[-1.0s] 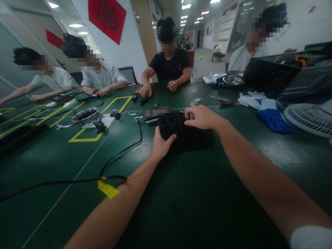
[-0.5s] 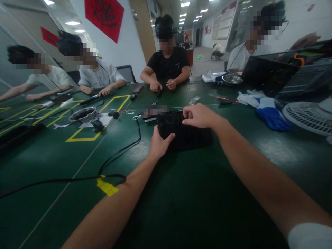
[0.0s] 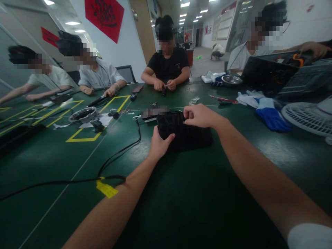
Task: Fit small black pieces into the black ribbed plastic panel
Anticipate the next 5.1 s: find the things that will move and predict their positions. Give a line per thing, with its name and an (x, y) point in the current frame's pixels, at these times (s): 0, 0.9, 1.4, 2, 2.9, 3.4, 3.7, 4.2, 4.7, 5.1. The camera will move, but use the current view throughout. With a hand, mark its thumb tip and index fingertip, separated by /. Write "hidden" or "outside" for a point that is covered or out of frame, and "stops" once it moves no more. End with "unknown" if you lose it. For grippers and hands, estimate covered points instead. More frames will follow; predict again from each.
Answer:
right hand: (187, 123)/(187, 120) (186, 122)/(187, 120) (184, 123)/(186, 119) (186, 120)/(186, 119) (185, 124)/(186, 120) (184, 121)/(187, 119) (186, 120)/(186, 119) (185, 124)/(186, 120) (180, 119)/(186, 119) (182, 115)/(186, 121)

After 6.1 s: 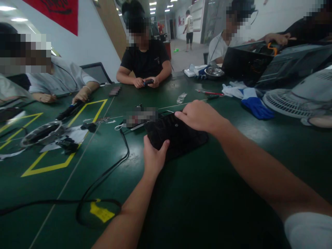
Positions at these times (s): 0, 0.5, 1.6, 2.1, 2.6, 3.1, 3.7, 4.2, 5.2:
right hand: (176, 115)/(185, 120) (181, 123)/(175, 127) (185, 119)/(178, 120) (183, 124)/(176, 123) (179, 124)/(172, 122) stops

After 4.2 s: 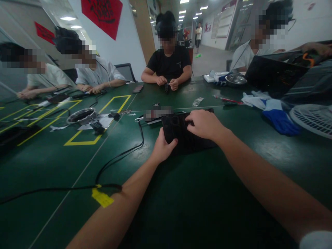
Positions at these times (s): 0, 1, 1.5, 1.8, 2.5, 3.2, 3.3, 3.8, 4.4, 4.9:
right hand: (189, 125)/(186, 124) (191, 125)/(186, 123) (193, 126)/(186, 125) (193, 126)/(187, 125) (193, 125)/(190, 126) (189, 120)/(195, 125) (191, 119)/(196, 123) (197, 125)/(191, 124) (197, 125)/(192, 125) (192, 124)/(191, 125)

